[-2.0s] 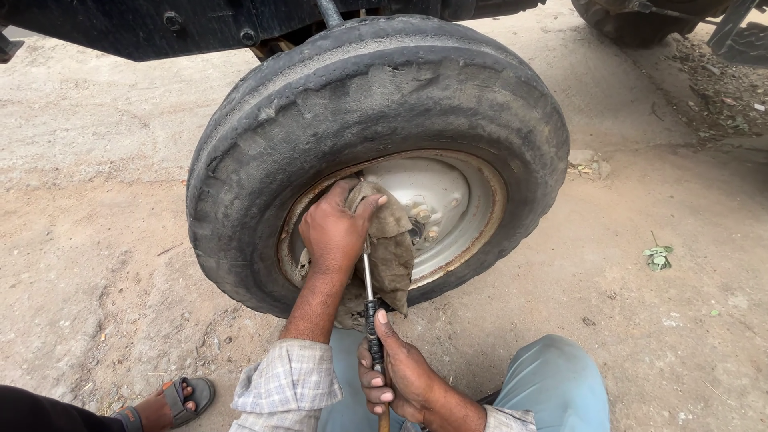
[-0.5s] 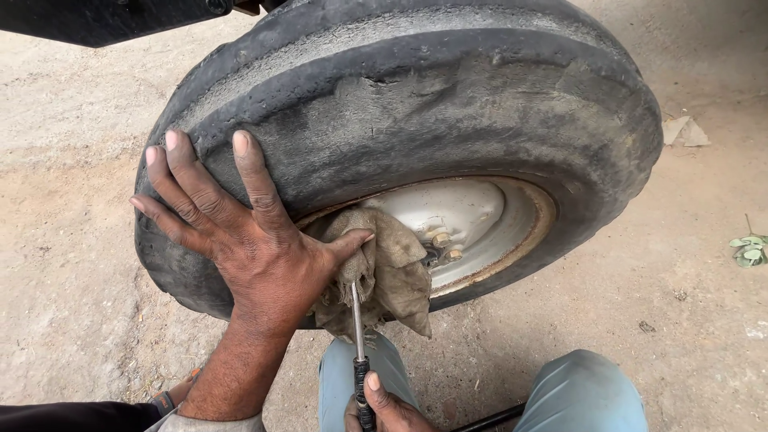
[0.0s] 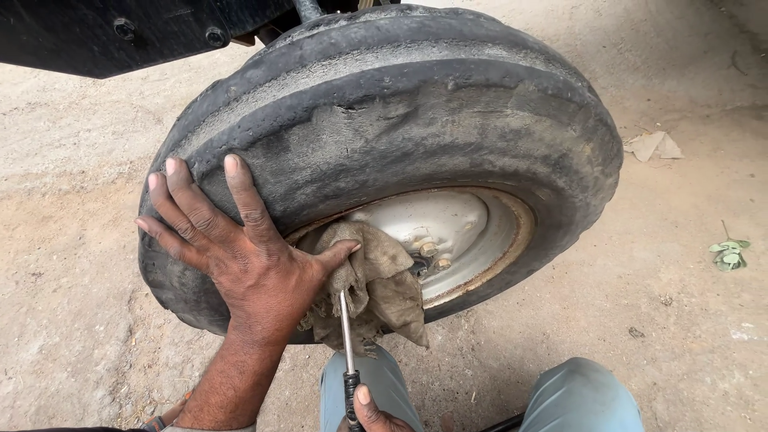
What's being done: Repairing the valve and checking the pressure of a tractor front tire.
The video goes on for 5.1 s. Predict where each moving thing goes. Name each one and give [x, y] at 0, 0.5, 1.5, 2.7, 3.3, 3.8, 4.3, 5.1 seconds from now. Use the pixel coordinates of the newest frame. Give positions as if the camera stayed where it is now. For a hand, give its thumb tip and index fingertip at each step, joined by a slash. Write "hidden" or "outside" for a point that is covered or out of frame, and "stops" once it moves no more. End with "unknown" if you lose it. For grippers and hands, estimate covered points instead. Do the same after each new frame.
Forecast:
dirty brown rag: [372, 283] [376, 295] [387, 300] [389, 303] [389, 298] [382, 311] [382, 311] [392, 312]
air hose inflator with black grip: hidden [361, 390] [358, 382] hidden hidden [321, 399] [346, 399] [344, 400]
left hand: [351, 247]/[228, 164] [356, 252]/[229, 175] [362, 254]/[237, 181] [347, 252]/[266, 155] [341, 249]/[263, 159] [340, 264]/[239, 188] [345, 259]/[248, 183] [349, 265]/[255, 187]

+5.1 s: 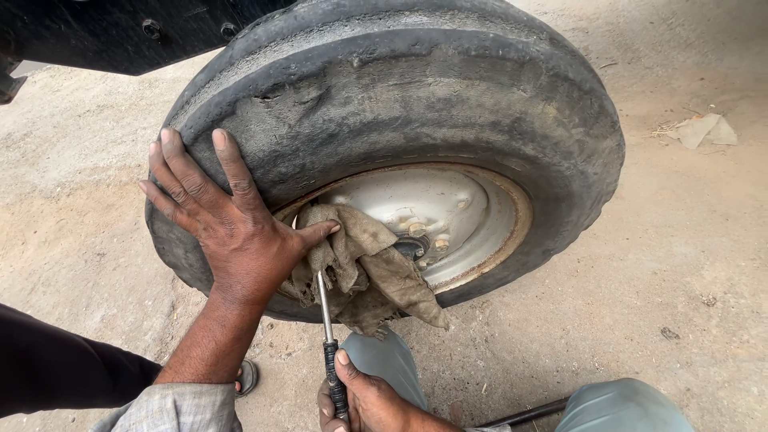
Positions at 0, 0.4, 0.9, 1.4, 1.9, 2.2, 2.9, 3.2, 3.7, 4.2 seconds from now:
left hand: [329, 226]/[216, 140] [334, 225]/[221, 147] [330, 223]/[221, 142] [331, 224]/[220, 142] [331, 225]/[223, 147] [329, 225]/[222, 142] [331, 227]/[223, 152] [329, 228]/[221, 154] [325, 230]/[223, 159] [313, 232]/[228, 156]

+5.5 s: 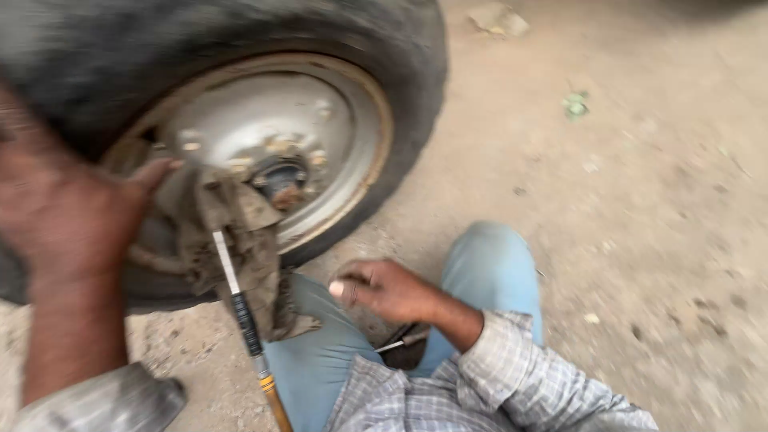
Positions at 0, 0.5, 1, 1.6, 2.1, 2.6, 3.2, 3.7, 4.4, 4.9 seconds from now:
dirty brown rag: [234, 240] [234, 240] [234, 240] [234, 240] [234, 240] [234, 240] [234, 240] [234, 240] [234, 240] [247, 284]
air hose inflator with black grip: [244, 317] [244, 317] [244, 317] [244, 317] [244, 317] [244, 317] [244, 317] [244, 317] [242, 379] [226, 386]
orange dial tire pressure gauge: [408, 341] [408, 341] [408, 341] [384, 362] [385, 327] outside outside [31, 418] [253, 429] outside
left hand: [154, 170]/[72, 131] [274, 227]/[275, 207] outside [199, 327]/[196, 303] [106, 192]/outside [120, 233]/outside [114, 212]/outside [102, 221]/outside [81, 212]/[26, 188] [198, 247]/[164, 234]
right hand: [344, 283]/[341, 281] [517, 341]/[527, 343] [542, 328]/[543, 328] [405, 355]/[410, 349] [387, 322]/[397, 319] [210, 324]/[225, 337] [150, 291]/[172, 312] [153, 291]/[178, 308] [229, 388]/[239, 381] [216, 400]/[206, 392]

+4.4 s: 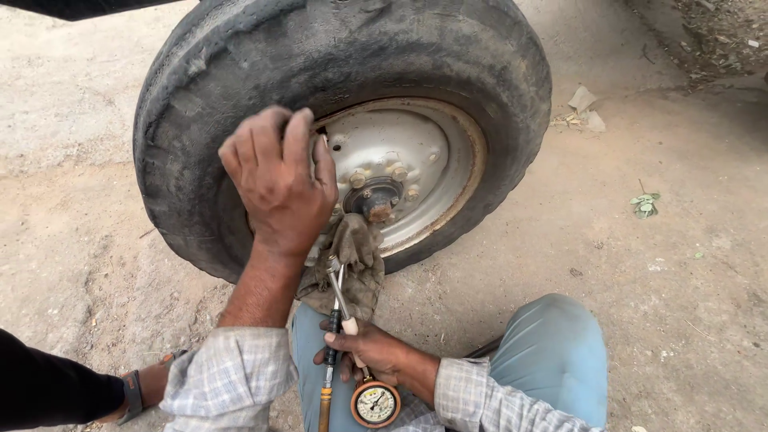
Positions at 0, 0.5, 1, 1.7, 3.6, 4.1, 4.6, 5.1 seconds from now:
dirty brown rag: [348, 264] [366, 249] [368, 222] [368, 217] [378, 174] [365, 198] [386, 194] [393, 188]
air hose inflator with black grip: [334, 330] [336, 323] [335, 299] [344, 293] hidden hidden [319, 302] [319, 298]
orange dial tire pressure gauge: [361, 360] [362, 360] [372, 358] [382, 347] hidden hidden [355, 299] [360, 308]
left hand: [318, 145]/[305, 116] [357, 201]/[335, 184] [351, 166]/[322, 152] [350, 168]/[295, 123] [330, 147]/[246, 19] [301, 155]/[206, 51] [328, 163]/[252, 50] [339, 157]/[266, 41]
right hand: [330, 330]/[327, 334] [336, 328]/[318, 324] [345, 333]/[322, 357] [362, 311]/[328, 345] unknown

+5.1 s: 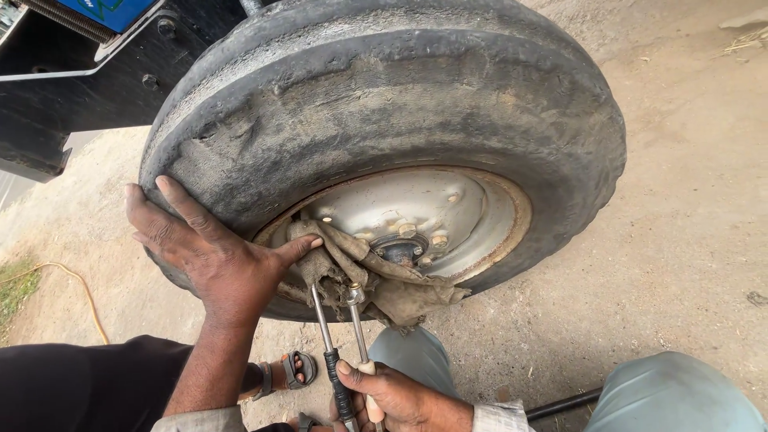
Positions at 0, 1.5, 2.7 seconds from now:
air hose inflator with black grip: [335, 367] [333, 365] [363, 359]
orange dial tire pressure gauge: [370, 384] [362, 382] [400, 376]
left hand: [309, 243]/[163, 189] [316, 248]/[172, 201] [310, 246]/[165, 205]
right hand: [345, 365]/[341, 398] [340, 363]/[333, 400] [370, 352]/[371, 396]

